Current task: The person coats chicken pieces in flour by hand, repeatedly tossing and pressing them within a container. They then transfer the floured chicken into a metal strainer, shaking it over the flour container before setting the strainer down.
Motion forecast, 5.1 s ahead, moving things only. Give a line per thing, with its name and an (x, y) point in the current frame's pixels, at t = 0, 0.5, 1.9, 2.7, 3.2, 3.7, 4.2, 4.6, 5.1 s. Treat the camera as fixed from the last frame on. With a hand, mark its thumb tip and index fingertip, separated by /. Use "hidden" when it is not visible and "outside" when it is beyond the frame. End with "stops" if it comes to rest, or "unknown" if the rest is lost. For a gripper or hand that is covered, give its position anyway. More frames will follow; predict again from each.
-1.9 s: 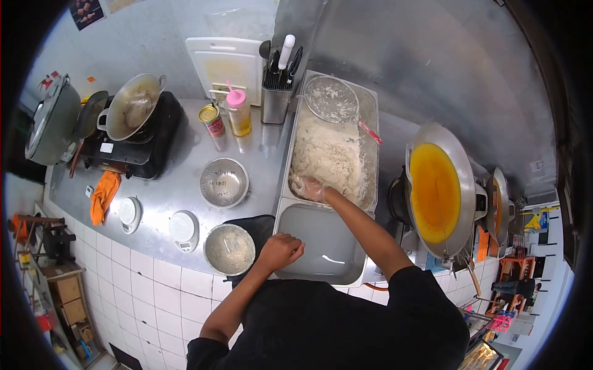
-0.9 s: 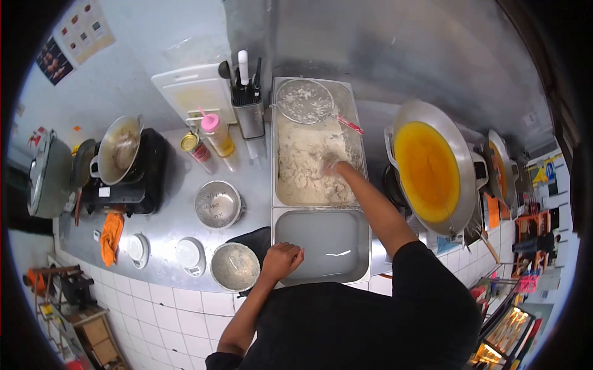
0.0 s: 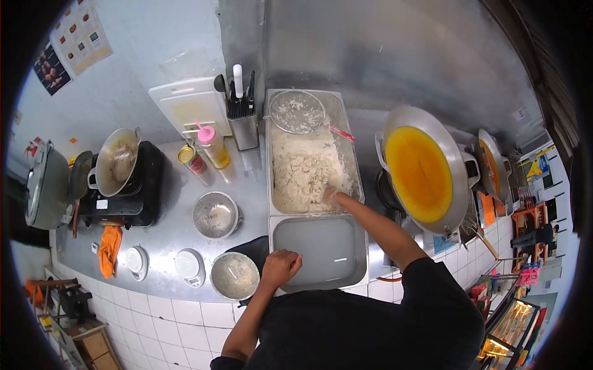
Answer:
batch of floured chicken pieces: (307, 178) (305, 175) (305, 170) (304, 180) (297, 184) (302, 177) (294, 183) (299, 112) (299, 116)
right hand: (319, 203)/(323, 202) (323, 208)/(328, 201) (303, 163)/(299, 150) (312, 156)/(307, 148) (286, 156)/(279, 153) (287, 127)/(282, 118) (287, 180)/(282, 175) (298, 112)/(292, 99) (297, 182)/(295, 177)

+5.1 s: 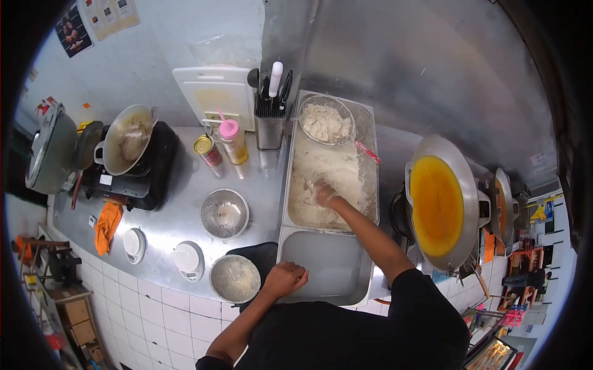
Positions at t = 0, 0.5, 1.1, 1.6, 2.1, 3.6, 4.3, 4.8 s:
right hand: (312, 190)/(310, 185) (337, 146)/(332, 125) (331, 190)/(329, 178) (347, 148)/(341, 137) (337, 197)/(335, 192) (328, 197)/(325, 190) (303, 176)/(300, 171) (299, 174)/(298, 170)

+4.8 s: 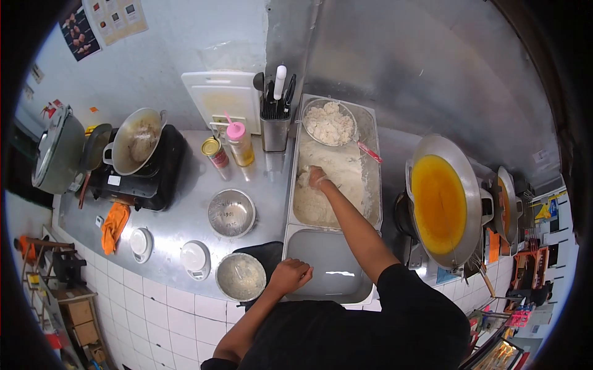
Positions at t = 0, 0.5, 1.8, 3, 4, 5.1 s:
right hand: (303, 175)/(303, 172) (341, 136)/(340, 130) (303, 215)/(300, 209) (316, 205)/(314, 199) (309, 209)/(307, 203) (303, 219)/(303, 215)

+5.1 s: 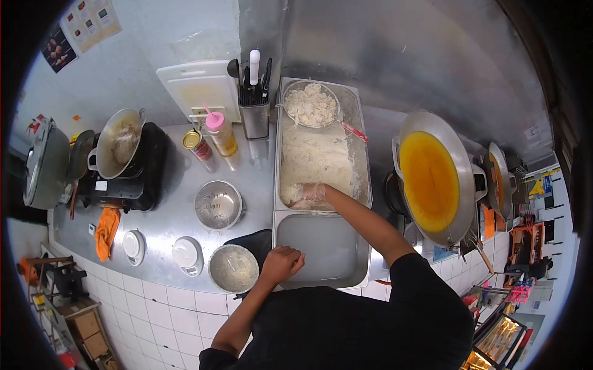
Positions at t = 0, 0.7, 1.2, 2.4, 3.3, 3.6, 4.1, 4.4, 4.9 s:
metal mesh strainer with red handle: (310, 105) (310, 105) (310, 105) (310, 105) (306, 105) (306, 110) (320, 125) (320, 119) (312, 120)
batch of floured chicken pieces: (310, 105) (310, 105) (310, 105) (310, 105) (306, 106) (306, 110) (320, 124) (320, 119) (312, 120)
right hand: (292, 204)/(291, 201) (312, 149)/(307, 143) (287, 190)/(284, 182) (309, 196)/(314, 193) (325, 119)/(328, 117) (328, 130)/(328, 131) (322, 154)/(324, 154) (323, 148)/(325, 149) (317, 151)/(319, 151)

